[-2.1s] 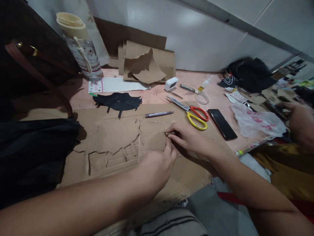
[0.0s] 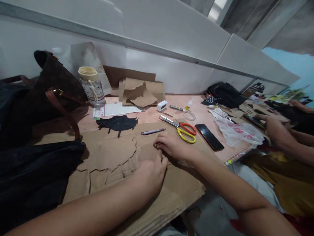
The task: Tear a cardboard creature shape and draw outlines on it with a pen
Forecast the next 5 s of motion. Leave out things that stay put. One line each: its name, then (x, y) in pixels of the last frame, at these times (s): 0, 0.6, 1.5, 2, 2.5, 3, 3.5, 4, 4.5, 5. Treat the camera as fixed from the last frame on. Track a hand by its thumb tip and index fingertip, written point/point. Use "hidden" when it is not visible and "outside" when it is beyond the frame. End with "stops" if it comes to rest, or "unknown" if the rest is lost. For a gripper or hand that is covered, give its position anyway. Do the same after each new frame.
rectangular cardboard piece: (153, 151) (154, 152) (156, 157) (157, 158) (157, 155) (158, 156) (158, 151) (165, 160) (155, 152) (156, 157)
small beige eraser: (159, 139) (155, 137) hidden hidden hidden hidden (163, 128) (161, 134) (158, 141) hidden
left hand: (159, 169)/(164, 157) (160, 177)/(163, 160) (160, 181)/(162, 167) (160, 180)/(163, 166) (158, 181)/(162, 166) (157, 183)/(162, 167) (163, 176)/(163, 163) (172, 194)/(173, 177) (164, 177)/(164, 160) (163, 177)/(163, 162)
right hand: (158, 145)/(154, 148) (156, 138)/(154, 137) (150, 150)/(150, 152) (150, 148)/(151, 149) (151, 145)/(151, 147) (152, 145)/(152, 147) (164, 129)/(162, 128) (164, 129)/(164, 129) (157, 143)/(156, 138) (149, 147)/(148, 146)

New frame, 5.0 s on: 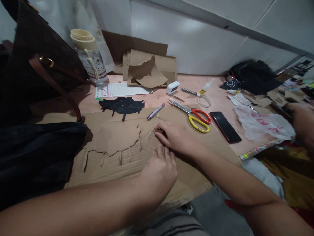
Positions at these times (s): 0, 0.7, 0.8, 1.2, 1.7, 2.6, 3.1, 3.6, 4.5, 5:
rectangular cardboard piece: (163, 144) (165, 141) (165, 143) (167, 140) (163, 138) (156, 139) (155, 139) (155, 140) (156, 141) (155, 138)
small beige eraser: hidden hidden hidden hidden (170, 119) hidden hidden hidden (151, 135) (159, 135)
left hand: (170, 165)/(171, 151) (168, 165)/(171, 150) (168, 164)/(171, 149) (168, 164)/(169, 149) (164, 161)/(160, 153) (168, 160)/(167, 147) (168, 158)/(167, 148) (167, 157)/(168, 143) (162, 162)/(162, 147) (161, 160)/(163, 147)
right hand: (156, 134)/(155, 133) (160, 128)/(159, 127) (159, 129)/(158, 127) (161, 124)/(160, 123) (171, 120)/(172, 120) (160, 135)/(158, 137) (161, 135)/(158, 137) (160, 132)/(158, 136) (153, 136)/(151, 132) (160, 136)/(158, 136)

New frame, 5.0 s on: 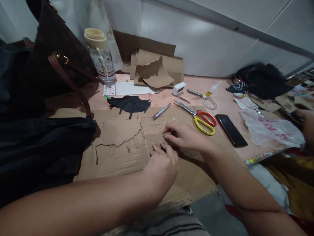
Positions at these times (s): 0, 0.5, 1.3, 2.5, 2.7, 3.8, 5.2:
rectangular cardboard piece: (161, 138) (163, 138) (165, 138) (168, 136) (168, 136) (176, 124) (170, 136)
small beige eraser: (165, 135) (170, 132) hidden hidden hidden hidden hidden
left hand: (166, 160)/(168, 147) (166, 159)/(166, 150) (166, 158)/(167, 150) (168, 158)/(175, 144) (173, 158)/(173, 147) (184, 155)/(196, 131) (170, 134)/(167, 113)
right hand: (165, 136)/(164, 136) (171, 134)/(170, 133) (172, 132)/(170, 133) (175, 128)/(172, 127) (182, 116)/(179, 117) (196, 107)/(184, 110) (173, 125)/(168, 119)

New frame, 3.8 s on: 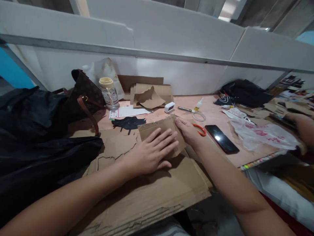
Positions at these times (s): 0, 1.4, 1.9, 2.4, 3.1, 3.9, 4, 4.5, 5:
rectangular cardboard piece: (162, 134) (161, 146) (161, 146) (158, 144) (156, 145) (153, 147) (153, 146) (157, 147) (161, 154)
left hand: (170, 159)/(176, 138) (160, 144)/(158, 127) (172, 166)/(168, 146) (174, 168)/(174, 153) (176, 180)/(178, 168) (174, 189)/(180, 181) (174, 189)/(181, 181) (174, 183)/(180, 173) (164, 176)/(162, 159)
right hand: (174, 120)/(169, 123) (162, 136)/(159, 132) (164, 134)/(161, 134) (163, 135)/(164, 137) (164, 133)/(164, 135) (168, 134)/(160, 127) (168, 135)/(160, 128) (168, 137)/(172, 138) (173, 131)/(172, 128)

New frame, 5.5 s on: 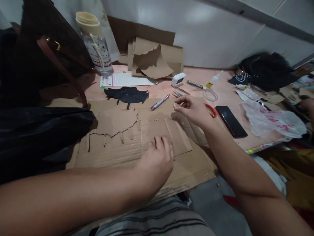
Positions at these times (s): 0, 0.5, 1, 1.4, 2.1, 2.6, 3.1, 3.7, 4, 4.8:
rectangular cardboard piece: (164, 136) (156, 139) (156, 136) (158, 135) (165, 134) (168, 133) (166, 125) (160, 128) (161, 134) (165, 138)
cardboard creature cutout: (114, 121) (114, 121) (114, 121) (114, 121) (114, 121) (114, 121) (114, 121) (116, 122) (112, 120) (105, 100)
small beige eraser: (175, 106) (164, 117) (150, 131) hidden hidden (168, 115) (176, 107) stops
left hand: (170, 157)/(168, 141) (166, 156)/(168, 143) (168, 154)/(168, 143) (169, 156)/(169, 143) (166, 158)/(169, 143) (168, 156)/(170, 142) (182, 172)/(176, 140) (111, 136)/(103, 112) (102, 132)/(98, 110) (93, 99)/(89, 101)
right hand: (173, 110)/(173, 106) (157, 129)/(155, 134) (156, 130)/(153, 136) (156, 127)/(155, 132) (173, 106)/(170, 103) (169, 115)/(169, 117) (174, 110)/(179, 116) (170, 125)/(178, 129) (172, 130)/(182, 135) (176, 110)/(179, 119)

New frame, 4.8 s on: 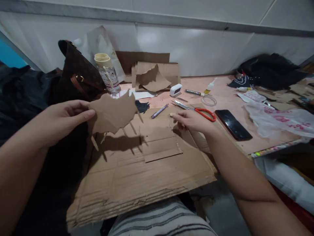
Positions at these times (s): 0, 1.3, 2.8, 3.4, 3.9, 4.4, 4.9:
rectangular cardboard piece: (161, 140) (161, 140) (160, 137) (164, 139) (171, 143) (167, 149) (166, 150)
cardboard creature cutout: (112, 113) (146, 121) (122, 141) (126, 143) (129, 136) (129, 127) (125, 127)
left hand: (104, 113)/(101, 115) (136, 115)/(136, 106) (127, 164)/(135, 148) (119, 166)/(132, 141) (137, 146)/(130, 128) (133, 128)/(128, 127) (143, 157)/(150, 145)
right hand: (171, 116)/(176, 124) (168, 113)/(167, 111) (159, 136)/(156, 124) (169, 128)/(165, 119) (172, 135)/(177, 123) (173, 144)/(170, 129) (172, 133)/(169, 133)

